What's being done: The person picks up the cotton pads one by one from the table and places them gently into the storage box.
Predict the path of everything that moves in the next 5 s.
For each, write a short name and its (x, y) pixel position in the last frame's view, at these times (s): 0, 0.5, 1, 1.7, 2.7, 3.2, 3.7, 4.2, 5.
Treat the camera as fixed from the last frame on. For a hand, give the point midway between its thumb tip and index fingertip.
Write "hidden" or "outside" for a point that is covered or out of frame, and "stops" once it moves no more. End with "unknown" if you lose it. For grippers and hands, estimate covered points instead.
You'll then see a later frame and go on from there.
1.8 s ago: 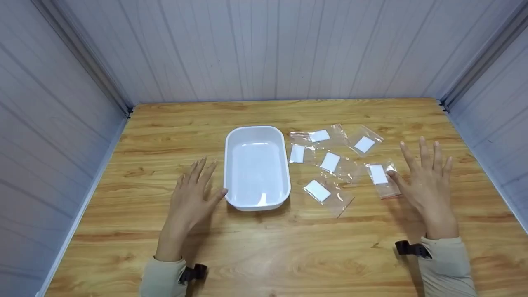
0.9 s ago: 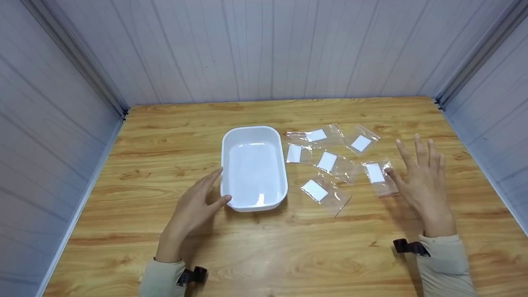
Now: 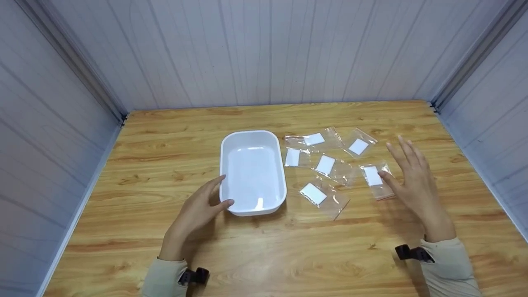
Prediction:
cotton pad in clear zip bag: (321, 198) (321, 198) (321, 198) (321, 198) (319, 195) (319, 196) (320, 189) (317, 182) (293, 169)
right hand: (380, 156) (370, 164) (348, 184) (331, 207) (324, 209) (324, 205) (326, 192) (320, 178) (297, 163)

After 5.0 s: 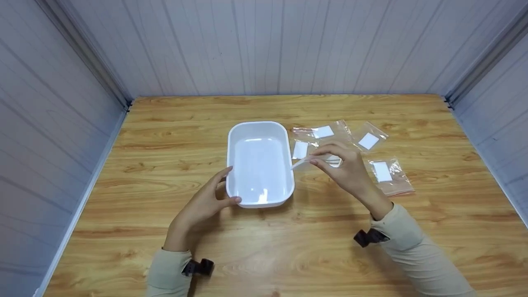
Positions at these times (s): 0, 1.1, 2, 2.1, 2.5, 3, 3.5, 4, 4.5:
cotton pad in clear zip bag: (304, 163) (264, 174) (260, 185) (260, 186) (263, 194) stops
right hand: (308, 157) (262, 168) (254, 181) (254, 183) (252, 184) (258, 175) (274, 169) (293, 165) (311, 162)

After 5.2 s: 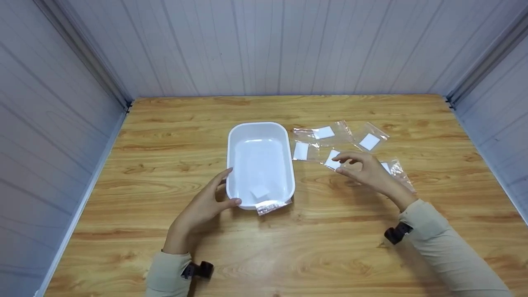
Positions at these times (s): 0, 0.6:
right hand: (332, 163) (343, 168)

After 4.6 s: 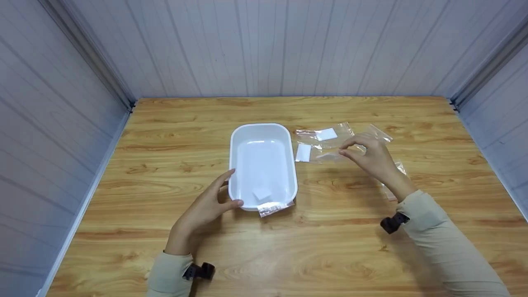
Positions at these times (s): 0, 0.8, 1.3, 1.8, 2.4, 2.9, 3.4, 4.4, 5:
cotton pad in clear zip bag: (334, 153) (308, 149) (289, 152) (276, 156) (270, 160) (267, 163) (265, 171) (269, 179) (269, 179)
right hand: (337, 150) (310, 140) (290, 141) (276, 147) (269, 150) (266, 153) (264, 160) (270, 150) (287, 141)

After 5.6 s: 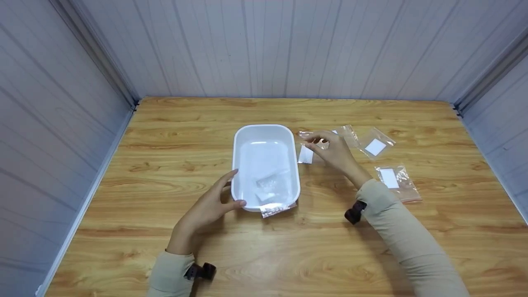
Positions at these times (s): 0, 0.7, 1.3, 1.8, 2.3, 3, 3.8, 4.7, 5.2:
cotton pad in small clear zip bag: (309, 154) (309, 154) (309, 154) (310, 154) (310, 152) (310, 152) (311, 148) (314, 139) (315, 136)
right hand: (303, 140) (313, 150) (314, 157) (313, 158) (312, 157) (311, 158) (314, 153) (318, 143) (320, 140)

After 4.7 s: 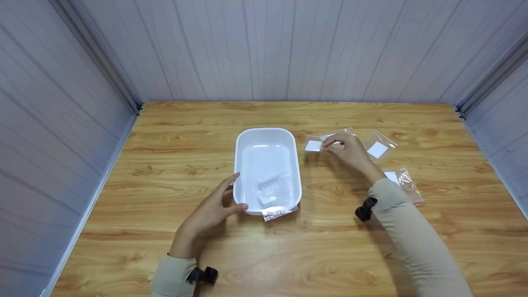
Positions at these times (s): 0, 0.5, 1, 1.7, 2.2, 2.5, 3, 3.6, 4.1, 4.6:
cotton pad in small clear zip bag: (314, 144) (315, 140) (316, 138) (313, 139) (305, 141) (298, 143) (287, 149) (274, 157) (268, 164) (267, 175)
right hand: (320, 147) (321, 143) (322, 141) (321, 141) (313, 144) (307, 146) (297, 151) (284, 158) (278, 165) (276, 170)

